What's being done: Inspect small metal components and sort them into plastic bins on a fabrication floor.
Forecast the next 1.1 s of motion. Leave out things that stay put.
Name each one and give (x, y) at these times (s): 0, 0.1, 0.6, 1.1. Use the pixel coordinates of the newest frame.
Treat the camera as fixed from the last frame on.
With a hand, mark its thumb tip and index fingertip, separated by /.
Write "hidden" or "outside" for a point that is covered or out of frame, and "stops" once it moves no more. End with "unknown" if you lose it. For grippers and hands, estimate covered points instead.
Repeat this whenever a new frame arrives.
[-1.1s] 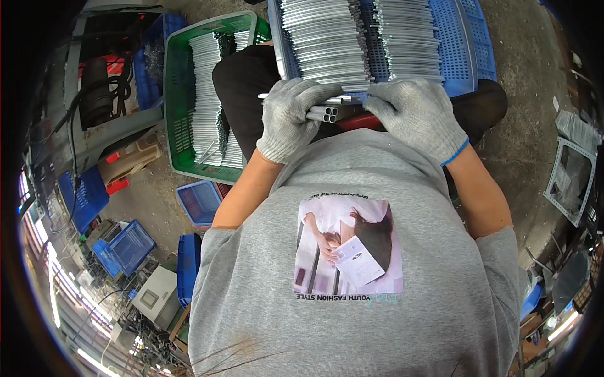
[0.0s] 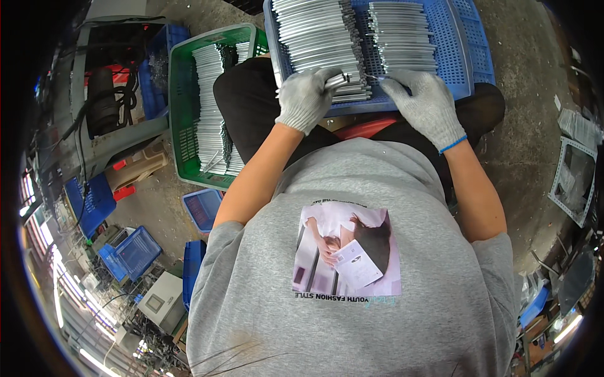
bunch of short metal tubes: (332, 82) (338, 77) (326, 86) (319, 108)
thin silver metal tube: hidden hidden (306, 94) (314, 106)
left hand: (329, 86)/(332, 75) (331, 82)/(335, 71) (317, 90)/(329, 78) (319, 113)/(329, 101)
right hand: (384, 83)/(389, 96) (389, 85)/(394, 97) (382, 94)/(388, 102) (371, 111)/(370, 100)

